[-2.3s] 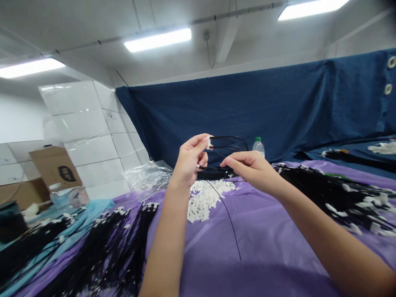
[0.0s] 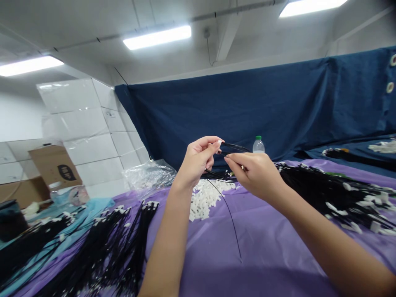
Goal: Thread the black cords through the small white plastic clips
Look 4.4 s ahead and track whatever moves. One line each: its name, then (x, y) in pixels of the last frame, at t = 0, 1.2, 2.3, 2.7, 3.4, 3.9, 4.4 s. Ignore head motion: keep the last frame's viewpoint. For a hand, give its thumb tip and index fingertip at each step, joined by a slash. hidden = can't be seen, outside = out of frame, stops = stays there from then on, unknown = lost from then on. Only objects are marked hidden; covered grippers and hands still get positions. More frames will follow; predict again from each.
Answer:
black cord bundle with white clips: (230, 149) (232, 149) (208, 142) (214, 144) (227, 147) stops
left hand: (222, 142)/(224, 142) (225, 144)/(226, 144) (186, 133)/(184, 135) (192, 133)/(191, 135) (212, 138)/(213, 139) stops
right hand: (229, 160)/(239, 172) (228, 160)/(238, 173) (231, 156)/(222, 155) (287, 116)/(264, 127) (227, 160)/(226, 164) (227, 159)/(226, 164) (229, 157)/(229, 165)

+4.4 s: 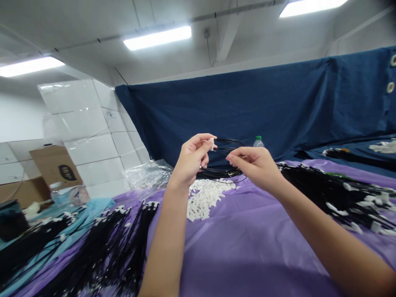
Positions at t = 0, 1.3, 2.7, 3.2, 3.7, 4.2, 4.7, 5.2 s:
black cord bundle with white clips: (229, 147) (232, 147) (239, 140) (255, 144) (257, 138) (240, 137) (225, 138) (225, 140)
left hand: (214, 140)/(216, 139) (221, 143)/(223, 143) (214, 141)/(214, 144) (209, 139)/(210, 143) (216, 148)/(213, 144) (203, 159)/(204, 148) (197, 153)/(199, 152) (201, 148)/(200, 147)
right hand: (229, 157)/(229, 165) (228, 156)/(231, 164) (240, 140)/(239, 149) (260, 126)/(258, 135) (264, 122)/(261, 125) (254, 125)/(258, 135) (236, 134)/(237, 135) (236, 134)/(237, 138)

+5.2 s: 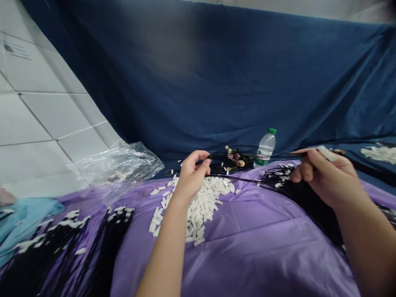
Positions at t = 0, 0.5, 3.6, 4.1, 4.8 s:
black cord bundle with white clips: (272, 158) (384, 169) hidden hidden hidden
left hand: (212, 159)/(210, 157) (260, 183)/(258, 175) unknown
right hand: (306, 152)/(298, 158) outside (227, 252)/(224, 244) (227, 255)/(223, 246) (288, 233)/(276, 207)

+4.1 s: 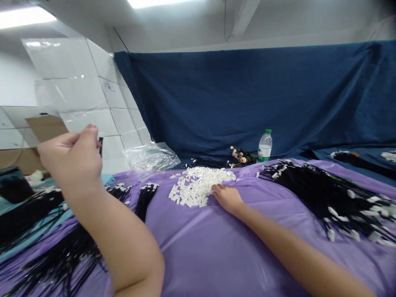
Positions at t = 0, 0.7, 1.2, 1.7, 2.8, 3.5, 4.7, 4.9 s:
black cord bundle with white clips: hidden (208, 151) (236, 173) (224, 187) (223, 195) (214, 186) (220, 193) (220, 195)
small white plastic clip: hidden (236, 153) (236, 134) (231, 149) (223, 138) (202, 129) (219, 134) (223, 137)
right hand: (215, 192)/(214, 191) (233, 156)/(235, 152) (235, 137)/(231, 132) (231, 153)/(229, 151) (216, 152)/(216, 157) (248, 132)/(240, 133) (227, 141)/(216, 146) (227, 140)/(219, 148)

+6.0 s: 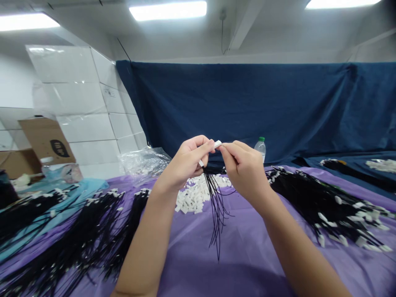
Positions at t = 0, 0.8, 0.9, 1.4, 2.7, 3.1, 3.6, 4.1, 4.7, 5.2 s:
black cord bundle with white clips: (215, 198) (214, 204) (214, 204) (214, 204) (213, 196) (203, 197) (200, 200) (200, 198) (202, 200) (203, 201)
small white plastic clip: (217, 144) (215, 148) (215, 148) (215, 151) (200, 139) (201, 136) (197, 136) (200, 138) (202, 143) (205, 143)
left hand: (217, 141)/(212, 151) (219, 149)/(211, 160) (218, 148)/(212, 160) (220, 150)/(213, 161) (203, 138)/(202, 149) (201, 137)/(200, 151) (200, 136)/(199, 147) (203, 138)/(203, 144) (206, 141)/(205, 146) (208, 141)/(206, 146)
right hand: (224, 148)/(220, 159) (224, 153)/(221, 153) (227, 152)/(225, 157) (227, 151)/(224, 159) (211, 162)/(210, 167) (204, 166)/(206, 170) (212, 175)/(202, 179) (254, 128)/(243, 132) (224, 151)/(227, 157) (224, 150)/(226, 157)

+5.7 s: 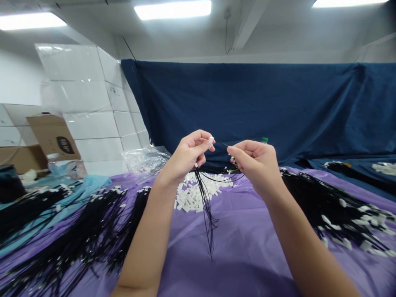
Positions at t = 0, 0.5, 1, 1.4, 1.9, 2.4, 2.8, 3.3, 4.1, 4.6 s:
black cord bundle with white clips: (206, 198) (207, 200) (205, 200) (205, 201) (217, 200) (217, 200) (214, 203) (212, 204) (207, 207) (207, 204)
small white plastic clip: (211, 141) (218, 145) (217, 148) (198, 136) (196, 136) (199, 137) (199, 139) (198, 140) (204, 142) (205, 142)
left hand: (215, 140)/(214, 143) (220, 145)/(219, 150) (221, 148)/(219, 154) (203, 135)/(202, 142) (201, 137)/(201, 139) (203, 137)/(203, 139) (202, 138)/(202, 141) (200, 139)/(202, 142) (209, 141)/(207, 144) (210, 142)/(208, 146)
right hand: (228, 149)/(230, 157) (230, 147)/(227, 151) (230, 150)/(225, 156) (217, 162)/(218, 167) (204, 170)/(204, 167) (209, 165)/(208, 169) (213, 157)/(213, 162) (219, 152)/(214, 146) (233, 144)/(231, 145) (230, 147)/(230, 152)

